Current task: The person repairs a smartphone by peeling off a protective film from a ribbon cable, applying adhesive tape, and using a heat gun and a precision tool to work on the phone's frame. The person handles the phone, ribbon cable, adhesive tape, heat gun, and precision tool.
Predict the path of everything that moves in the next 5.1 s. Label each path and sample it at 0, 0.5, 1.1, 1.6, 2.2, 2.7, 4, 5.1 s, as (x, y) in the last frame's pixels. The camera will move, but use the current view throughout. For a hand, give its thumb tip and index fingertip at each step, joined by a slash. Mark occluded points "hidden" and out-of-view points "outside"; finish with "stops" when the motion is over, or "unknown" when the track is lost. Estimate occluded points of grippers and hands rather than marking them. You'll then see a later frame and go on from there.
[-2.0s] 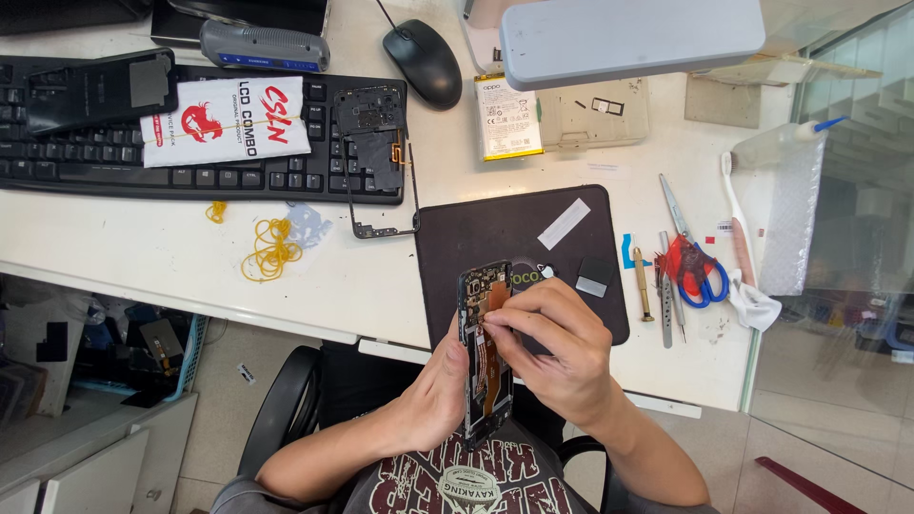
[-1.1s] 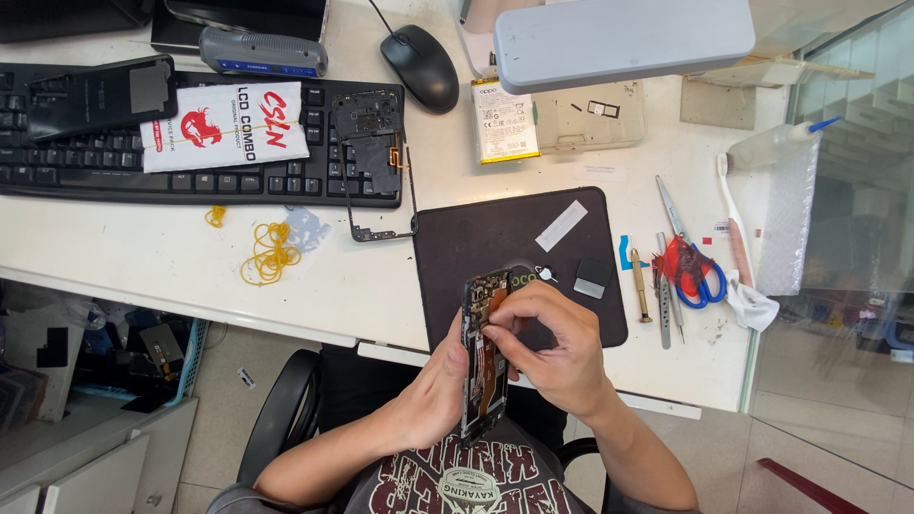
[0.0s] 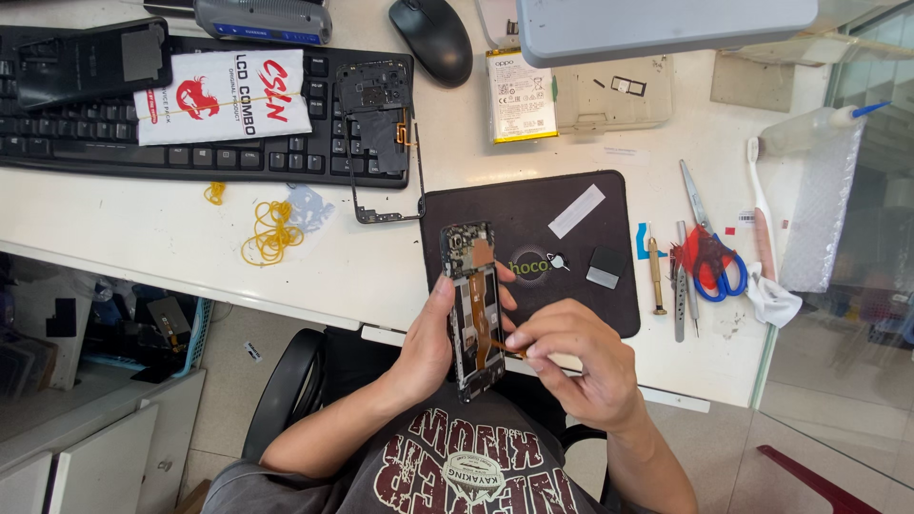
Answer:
opened black smartphone: (474, 311) (423, 306) (497, 290) (623, 291) (639, 287) (553, 328) (548, 296) (549, 292)
black pry card with metal blade: (606, 268) (606, 268) (606, 268) (606, 268) (606, 268) (606, 268) hidden (585, 321)
metal SIM ejector pin: (557, 261) (560, 258) (605, 221) stops
left hand: (441, 274)/(504, 276) (420, 309)/(394, 262) (481, 282)/(458, 258) (525, 349)/(476, 257) (499, 466)/(522, 401) (509, 357)/(553, 328) (510, 310)/(539, 272) (508, 310)/(543, 279)
right hand: (524, 353)/(534, 346) (547, 294)/(562, 263) (587, 273)/(591, 253) (649, 322)/(665, 298) (667, 332)/(679, 305) (584, 343)/(586, 327) (624, 311)/(628, 294) (589, 310)/(592, 307)

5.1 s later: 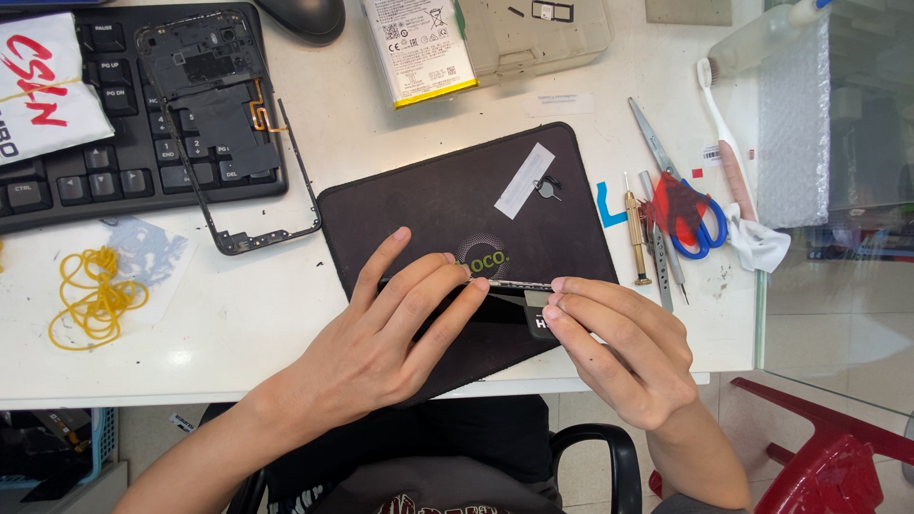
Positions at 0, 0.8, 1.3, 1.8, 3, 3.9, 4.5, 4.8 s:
opened black smartphone: (493, 294) (498, 301) (496, 305) (502, 306) (476, 307) (442, 302) (413, 309) (410, 312)
black pry card with metal blade: (541, 314) (542, 312) (564, 301) (552, 339) (481, 336) (449, 322) (421, 320) (435, 312)
left hand: (447, 326)/(483, 281) (445, 331)/(480, 297) (457, 340)/(494, 308) (460, 335)/(494, 302) (438, 335)/(479, 310) (409, 328)/(389, 276) (405, 328)/(378, 285) (409, 327)/(379, 309)
right hand: (545, 307)/(548, 306) (550, 305)/(553, 298) (546, 311)/(550, 287) (557, 322)/(561, 319) (494, 325)/(490, 318) (455, 308)/(456, 304) (421, 320)/(422, 303) (421, 313)/(425, 293)

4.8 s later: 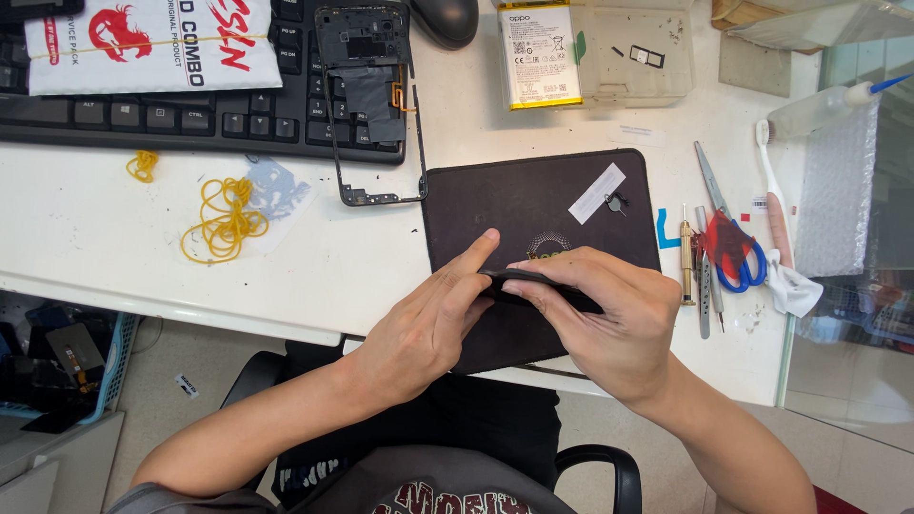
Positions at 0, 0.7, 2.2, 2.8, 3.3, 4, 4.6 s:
opened black smartphone: (497, 284) (499, 284) (541, 276) (535, 284) (526, 286) (529, 283) (544, 287)
black pry card with metal blade: (531, 281) (531, 280) (544, 302) (553, 272) (567, 270) (569, 268) (551, 317)
left hand: (486, 301)/(478, 274) (489, 301)/(474, 271) (487, 307)/(505, 254) (476, 300)/(503, 256) (483, 301)/(514, 278) stops
right hand: (515, 283)/(526, 263) (508, 286)/(518, 263) (549, 294)/(553, 284) (551, 281)/(558, 260) (549, 286)/(555, 261) (550, 282)/(555, 255) (562, 311)/(561, 291)

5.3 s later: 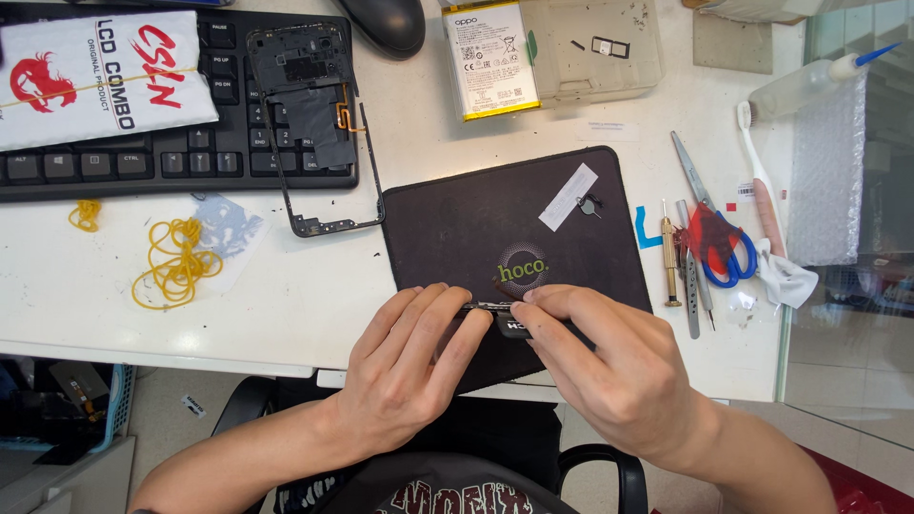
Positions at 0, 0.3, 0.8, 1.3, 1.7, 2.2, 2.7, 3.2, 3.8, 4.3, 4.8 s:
opened black smartphone: (494, 308) (495, 313) (494, 309) (488, 313) (491, 314) (483, 322) (478, 323) (477, 321) (491, 328) (474, 323) (470, 319)
black pry card with metal blade: (514, 324) (514, 326) (512, 325) (507, 321) (510, 321) (503, 329) (516, 327) (518, 321) (517, 364) (491, 340) (480, 331)
left hand: (459, 333)/(478, 303) (465, 334)/(478, 310) (465, 327)/(476, 309) (463, 328)/(471, 312) (455, 324)/(465, 313) (457, 330)/(464, 315) (459, 330)/(458, 322) (454, 322)/(454, 322) (461, 318)/(459, 309) (456, 317)/(451, 308) (456, 318)/(452, 299)
right hand: (536, 329)/(527, 302) (526, 333)/(523, 305) (536, 330)/(531, 308) (515, 333)/(517, 309) (516, 338)/(522, 313) (506, 345)/(514, 321) (504, 346)/(513, 317) (504, 343)/(513, 316) (530, 348)/(527, 329) (511, 347)/(502, 315) (488, 342)/(490, 312)

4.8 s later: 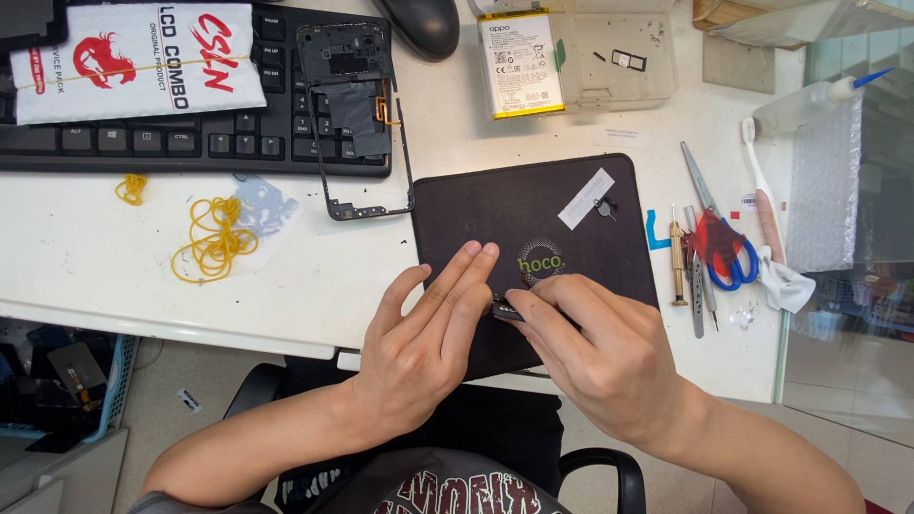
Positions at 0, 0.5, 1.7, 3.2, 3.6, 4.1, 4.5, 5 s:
opened black smartphone: (497, 301) (489, 301) (599, 365) (620, 380) (641, 385) (611, 379) (618, 382) (624, 386)
black pry card with metal blade: (508, 311) (534, 293) (660, 394) (655, 414) (710, 399) (629, 295) stops
translucent white plastic strip: (586, 198) (586, 198) (586, 198) (586, 198) (586, 198) (586, 198) (573, 206) (602, 288)
left hand: (484, 300)/(482, 282) (481, 301)/(470, 286) (638, 373)/(590, 292) (626, 419)/(595, 322) (633, 405)/(627, 304) (612, 407)/(611, 287) (627, 411)/(626, 291) (627, 413)/(630, 287)
right hand: (516, 322)/(520, 292) (513, 313)/(514, 275) (630, 382)/(652, 368) (625, 409)/(646, 389) (673, 376)/(695, 360) (636, 267)/(633, 225) (595, 229)/(591, 205) (586, 197)/(594, 187)

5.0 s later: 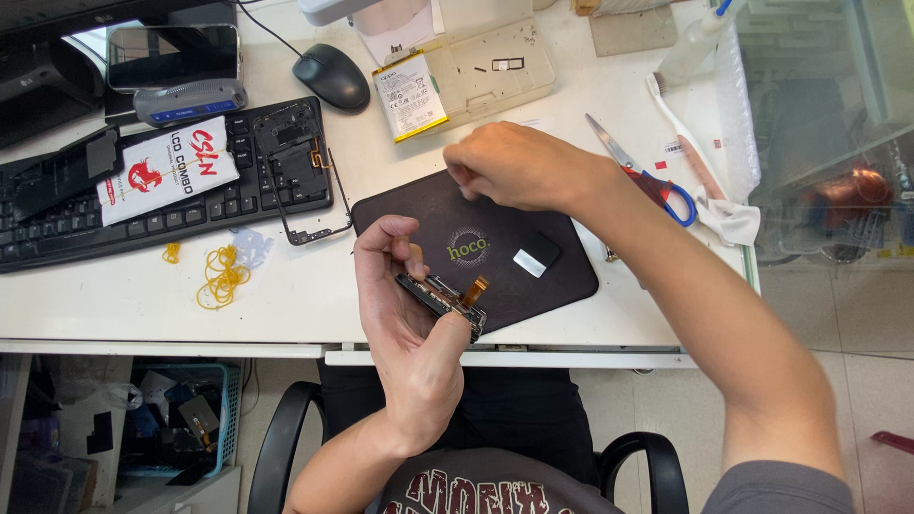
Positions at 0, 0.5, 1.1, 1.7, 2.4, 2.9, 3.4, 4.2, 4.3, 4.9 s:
opened black smartphone: (438, 301) (444, 296) (434, 306) (430, 303) (444, 299) (453, 299) (461, 290) (479, 296) (488, 301) (493, 301)
translucent white plastic strip: (489, 251) (490, 342) (487, 343) (479, 345) (489, 320) hidden hidden (521, 304) (531, 306) (487, 314)
left hand: (455, 326)/(416, 225) (460, 322)/(418, 222) (455, 319)/(411, 224) (456, 318)/(407, 226) (466, 309)/(433, 240) (485, 282)/(447, 257) (502, 288)/(416, 230) (499, 304)/(424, 253) (497, 305)/(430, 254) (501, 308)/(459, 263)
right hand: (470, 188)/(474, 178) (512, 347)/(526, 336) (489, 346)/(510, 346) (486, 346)/(499, 352) (498, 330)/(504, 320) (497, 308)/(500, 303) (508, 310)/(510, 295) (539, 313)/(531, 292) (550, 308)/(543, 286) (518, 312)/(510, 296)

